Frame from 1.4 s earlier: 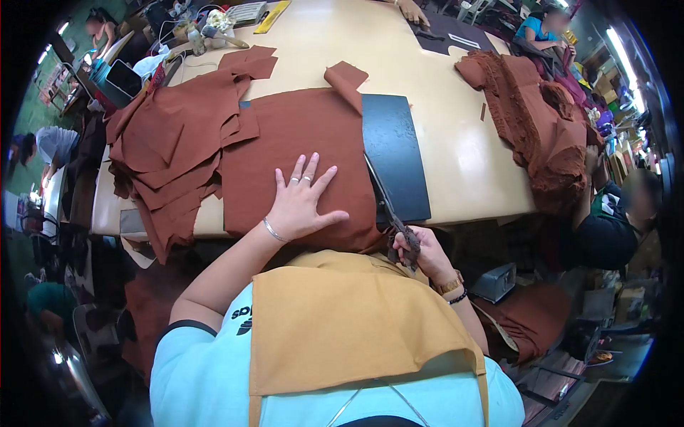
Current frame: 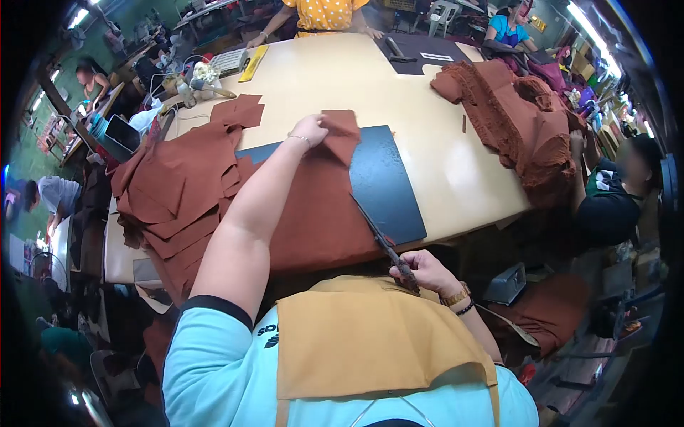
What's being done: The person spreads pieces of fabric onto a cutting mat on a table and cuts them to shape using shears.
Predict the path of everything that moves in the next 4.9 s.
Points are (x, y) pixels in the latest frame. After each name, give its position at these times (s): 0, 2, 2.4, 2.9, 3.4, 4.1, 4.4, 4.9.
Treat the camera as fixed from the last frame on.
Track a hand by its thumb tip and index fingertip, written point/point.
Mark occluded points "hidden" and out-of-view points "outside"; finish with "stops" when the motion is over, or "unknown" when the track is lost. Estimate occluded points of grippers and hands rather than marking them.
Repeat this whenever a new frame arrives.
rust-brown fabric piece: (315, 208) hidden hidden hidden hidden (316, 224) (320, 226) (329, 231)
right hand: (391, 271)/(398, 276) (407, 277)/(409, 282) (404, 271)/(407, 276) (402, 267)/(406, 272) (402, 263)/(407, 270) (403, 263)/(407, 269) (404, 264)/(405, 270) (401, 259)/(402, 265)

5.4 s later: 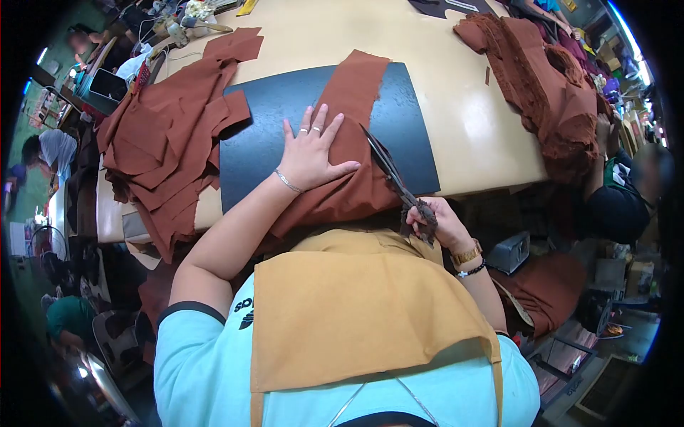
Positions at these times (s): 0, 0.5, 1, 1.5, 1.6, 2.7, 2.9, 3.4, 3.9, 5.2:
large metal shears: (404, 193) (405, 193) (402, 188) (402, 186) (402, 184) (398, 178) (396, 173) (398, 177) (399, 170) (434, 198)
rust-brown fabric piece: (340, 181) (328, 165) (342, 173) (348, 183) (349, 184) (355, 190) (355, 195) (360, 199) (365, 203) (346, 176)
left hand: (354, 165)/(338, 116) (344, 143)/(348, 98) (352, 151)/(344, 104) (362, 157)/(343, 111) unknown
right hand: (410, 211)/(409, 218) (411, 212)/(409, 220) (408, 208)/(408, 218) (406, 206)/(406, 217) (405, 202)/(404, 213) (403, 197)/(399, 212) (401, 191)/(397, 206) (398, 195)/(393, 202) (405, 183)/(398, 197) (459, 218)/(441, 234)

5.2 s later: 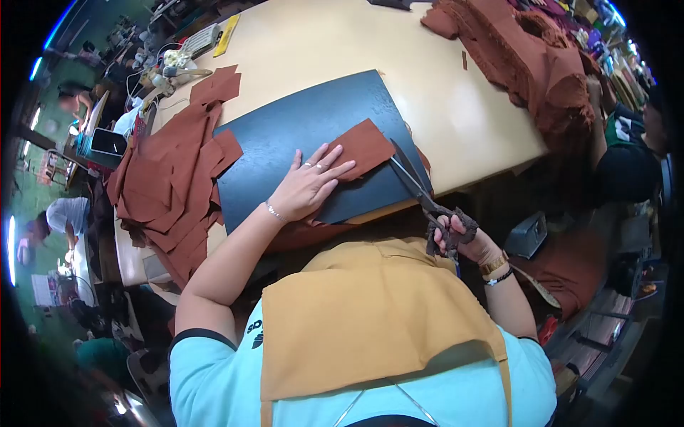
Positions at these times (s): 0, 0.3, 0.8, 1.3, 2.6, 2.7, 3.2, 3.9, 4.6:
large metal shears: (424, 199) (419, 199) (419, 202) (421, 203) (467, 143) (476, 127) (457, 119) stops
rust-brown fabric piece: (321, 197) (331, 199) (336, 195) (338, 196) (296, 213) (275, 209) (165, 152) (163, 175) (163, 175)
rust-brown fabric piece: (566, 267) (566, 267) (566, 267) (566, 267) (566, 267) (566, 267) (566, 267) (569, 266) (609, 241)
left hand: (333, 182)/(351, 163) (324, 199)/(344, 186) (323, 202)/(343, 188) (323, 203)/(344, 191) (303, 170)/(314, 163) (268, 141)/(272, 140) (69, 154)/(61, 155) (348, 191)/(350, 162) (443, 220)/(444, 214)
right hand: (453, 214)/(439, 233) (439, 214)/(434, 236) (431, 232)/(432, 238) (429, 228)/(429, 233) (466, 162)/(466, 168) (477, 150)/(479, 151) (415, 165)/(418, 146) (540, 268)/(549, 262) (608, 194)/(606, 191)

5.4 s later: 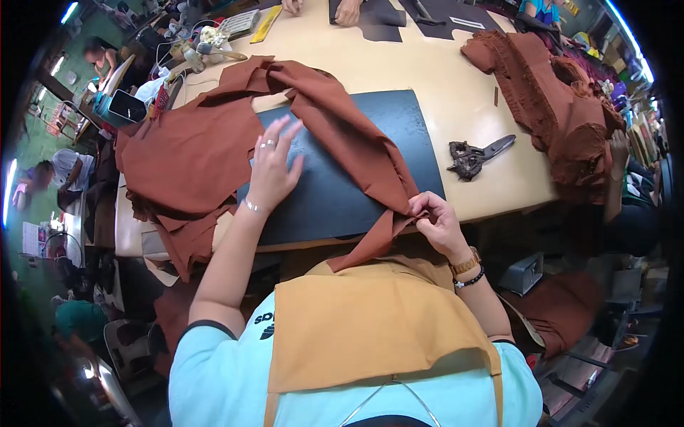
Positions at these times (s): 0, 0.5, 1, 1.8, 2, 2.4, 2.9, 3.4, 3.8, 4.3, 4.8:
large metal shears: (478, 156) (478, 156) (478, 156) (478, 156) (478, 156) (478, 156) (483, 154) (501, 168) (471, 217) (440, 236) (436, 236)
rust-brown fabric piece: (347, 133) (341, 125) (340, 178) (303, 193) (298, 190) (253, 178) (253, 153) (225, 157) (275, 172) (289, 158) (295, 159)
left hand: (299, 152)/(299, 127) (280, 162)/(287, 146) (321, 249)/(327, 198) (258, 199)/(231, 172) (241, 191)/(237, 172) (178, 157)/(170, 140) (352, 175)/(340, 138) (270, 206)/(274, 159) (379, 202)/(390, 181) (395, 211)/(402, 174) (394, 216)/(402, 174)
right hand: (417, 220)/(414, 212) (477, 174)/(473, 169) (383, 211)/(389, 185) (429, 161)/(438, 147) (433, 158)/(437, 150) (454, 146)/(447, 139) (463, 150)/(477, 157) (498, 175)/(493, 180) (476, 231)/(472, 240) (450, 259)/(440, 270) (433, 264)/(434, 270)

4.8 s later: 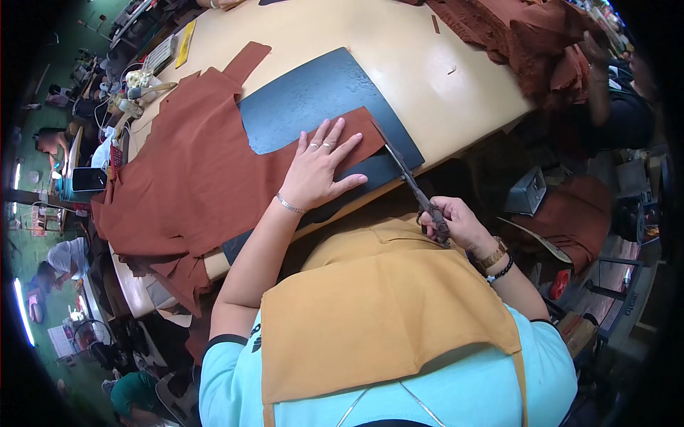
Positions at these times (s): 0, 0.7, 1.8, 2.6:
large metal shears: (414, 187) (417, 190) (409, 185) (400, 173)
right hand: (422, 217)/(425, 222) (426, 217)/(428, 226) (418, 209)/(417, 216) (407, 193)/(405, 199)

